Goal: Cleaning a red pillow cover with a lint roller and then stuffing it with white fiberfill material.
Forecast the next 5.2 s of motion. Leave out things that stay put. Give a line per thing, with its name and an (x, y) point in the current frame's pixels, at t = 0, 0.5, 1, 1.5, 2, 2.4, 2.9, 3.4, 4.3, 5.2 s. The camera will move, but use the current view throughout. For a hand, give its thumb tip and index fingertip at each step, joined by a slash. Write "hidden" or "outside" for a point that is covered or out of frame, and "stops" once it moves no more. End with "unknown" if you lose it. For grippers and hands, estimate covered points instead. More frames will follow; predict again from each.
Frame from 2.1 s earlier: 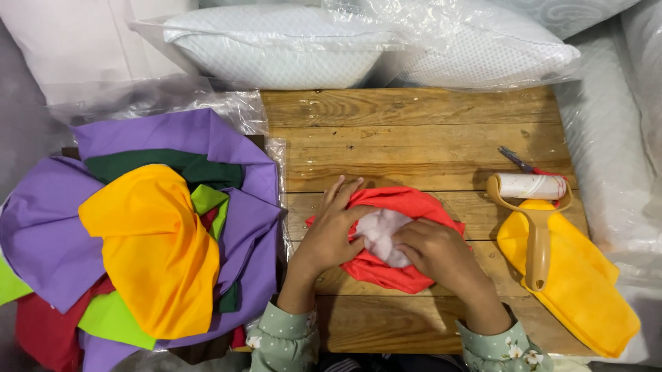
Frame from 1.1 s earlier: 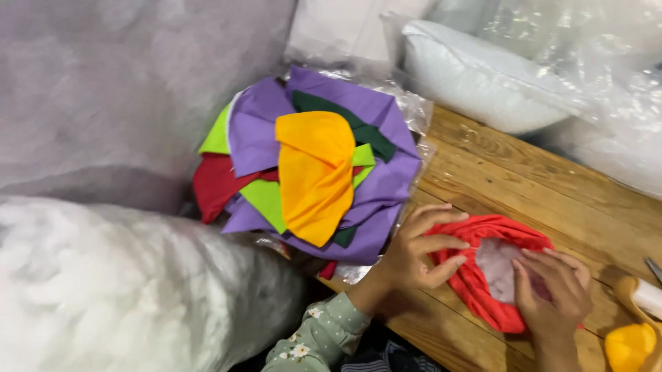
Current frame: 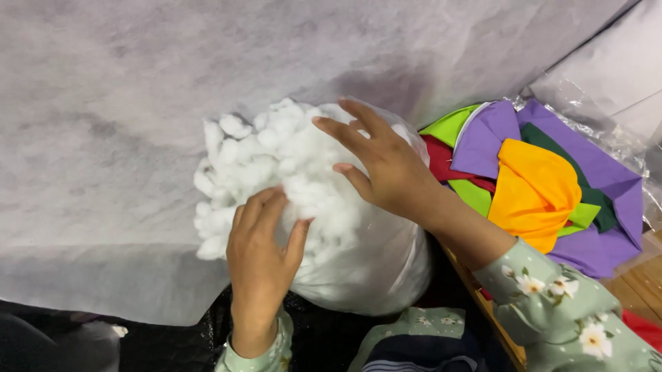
red pillow cover: (643, 331) (643, 331) (643, 331) (643, 331) (643, 331) (643, 331) (643, 331) (643, 331) outside outside
white fiberfill clump: hidden (396, 137) (556, 271) outside outside outside outside outside outside outside
left hand: (309, 216)/(285, 192) (287, 228)/(280, 198) (578, 329)/(523, 223) outside outside outside outside outside outside outside
right hand: (336, 164)/(322, 124) (429, 147)/(407, 129) (589, 276)/(582, 261) outside outside outside outside outside outside outside

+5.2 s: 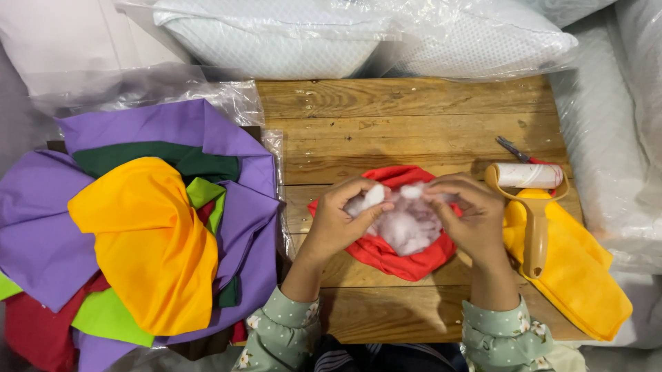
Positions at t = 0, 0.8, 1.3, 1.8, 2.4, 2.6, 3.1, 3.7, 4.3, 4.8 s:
red pillow cover: (395, 224) (395, 224) (400, 222) (398, 224) (392, 213) (389, 212) (400, 230) (397, 232) (390, 244) (388, 238)
white fiberfill clump: (381, 197) (388, 212) (388, 203) (379, 211) hidden hidden hidden hidden hidden hidden
left hand: (393, 206)/(387, 191) (386, 214)/(386, 169) (367, 207)/(366, 188) (357, 196)/(364, 198) (354, 219)/(361, 198) (350, 220)/(370, 199) (358, 237)/(379, 192) (360, 229)/(378, 198) (355, 243)/(363, 224) (342, 244)/(342, 210)
right hand: (425, 198)/(425, 192) (414, 222)/(425, 203) (399, 210)/(389, 208) (392, 223)/(380, 219) (394, 246)/(394, 196) (405, 217)/(403, 193) (376, 251)/(369, 236) (373, 252)/(376, 242) (394, 265)/(396, 253) (370, 254)/(368, 244)

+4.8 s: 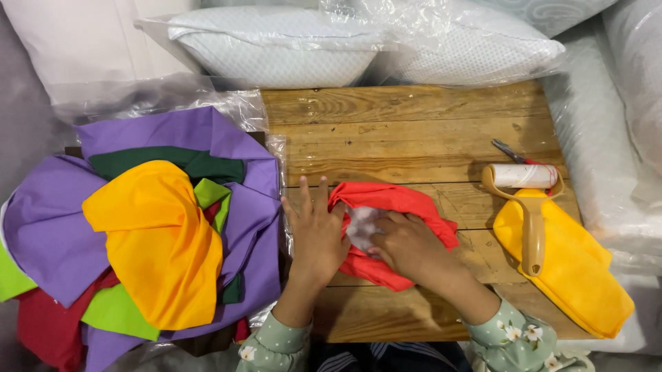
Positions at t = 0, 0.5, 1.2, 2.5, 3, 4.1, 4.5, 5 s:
red pillow cover: (389, 234) (391, 239) (377, 248) (388, 242) stops
white fiberfill clump: hidden hidden hidden hidden outside (392, 203) (383, 204) (367, 210)
left hand: (345, 241)/(344, 208) (359, 235)/(347, 210) (347, 263)/(341, 252) outside outside (413, 227)/(405, 180) (391, 204)/(392, 183) (395, 216)/(386, 205)
right hand: (372, 252)/(370, 243) (388, 265)/(380, 251) (406, 237)/(399, 230) unknown

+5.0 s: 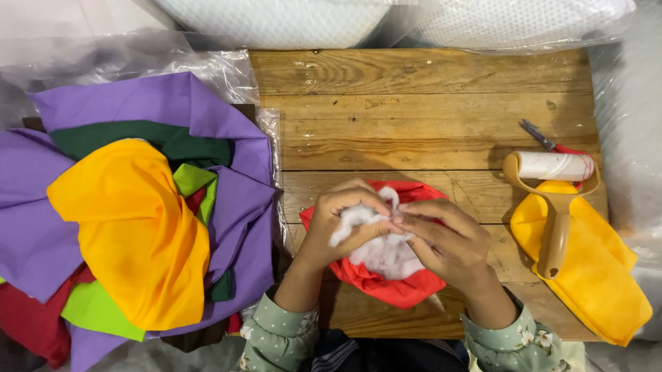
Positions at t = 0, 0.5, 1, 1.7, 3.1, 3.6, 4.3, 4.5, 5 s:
white fiberfill clump: (367, 219) (319, 217) (375, 233) (373, 214) (385, 210) (382, 221) (374, 223) (378, 226) (410, 232)
left hand: (399, 230)/(390, 216) (343, 230)/(336, 204) (396, 240)/(394, 227) (375, 228)/(372, 211) (387, 232)/(394, 180) (384, 232)/(388, 228) (364, 229)/(392, 199) (369, 235)/(388, 178) (375, 228)/(383, 185)
right hand: (402, 223)/(397, 219) (428, 231)/(415, 225) (398, 245)/(403, 226) (459, 206)/(460, 195) (393, 236)/(402, 201) (434, 209)/(441, 200) (406, 254)/(411, 245) (400, 255)/(413, 228) (448, 217)/(465, 212)

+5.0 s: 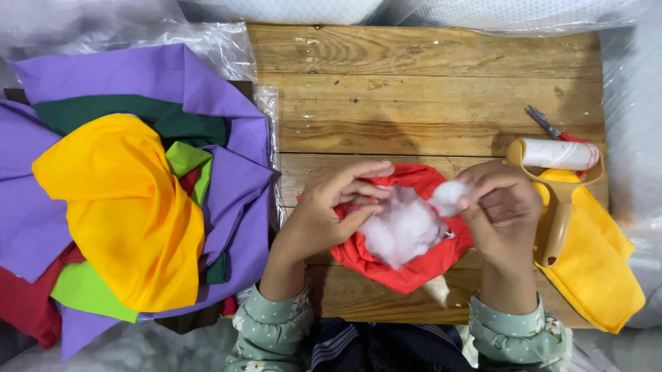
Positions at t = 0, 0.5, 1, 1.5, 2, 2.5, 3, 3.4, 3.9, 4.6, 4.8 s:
red pillow cover: (399, 229) (399, 222) (396, 226) (423, 267) (409, 242) (407, 241) (398, 228) (389, 241) (398, 240) (390, 244) (388, 236)
white fiberfill clump: (414, 212) (370, 207) (378, 228) hidden hidden hidden hidden hidden hidden hidden hidden
left hand: (378, 208)/(388, 163) (354, 186)/(350, 176) (352, 167)/(355, 152) (348, 252)/(372, 205) (396, 234)/(398, 239) (403, 251)/(402, 253) (368, 229)/(375, 231) (351, 237)/(361, 232) (356, 258)/(387, 212) (350, 255)/(373, 236) (364, 234)/(369, 225)
right hand: (453, 197)/(470, 193) (365, 233)/(359, 212) (374, 263)/(367, 229) (404, 287)/(379, 232) (419, 241)/(411, 236) (428, 253)/(425, 249) (418, 263)/(425, 240) (406, 259)/(389, 226) (394, 264)/(389, 244) (408, 256)/(403, 255) (388, 244)/(386, 241)

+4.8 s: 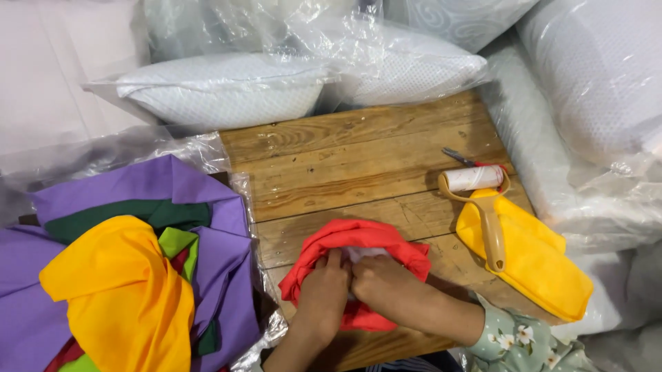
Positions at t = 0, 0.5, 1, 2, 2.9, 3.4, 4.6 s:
red pillow cover: (355, 271) (358, 275) (357, 276) (345, 276) outside stops
left hand: (340, 278)/(343, 270) (341, 273)/(347, 265) (336, 300)/(345, 289) (316, 294)/(327, 276) outside outside unknown
right hand: (361, 282)/(359, 281) (365, 302)/(358, 296) (377, 295)/(383, 289) (353, 291)/(351, 291) outside unknown

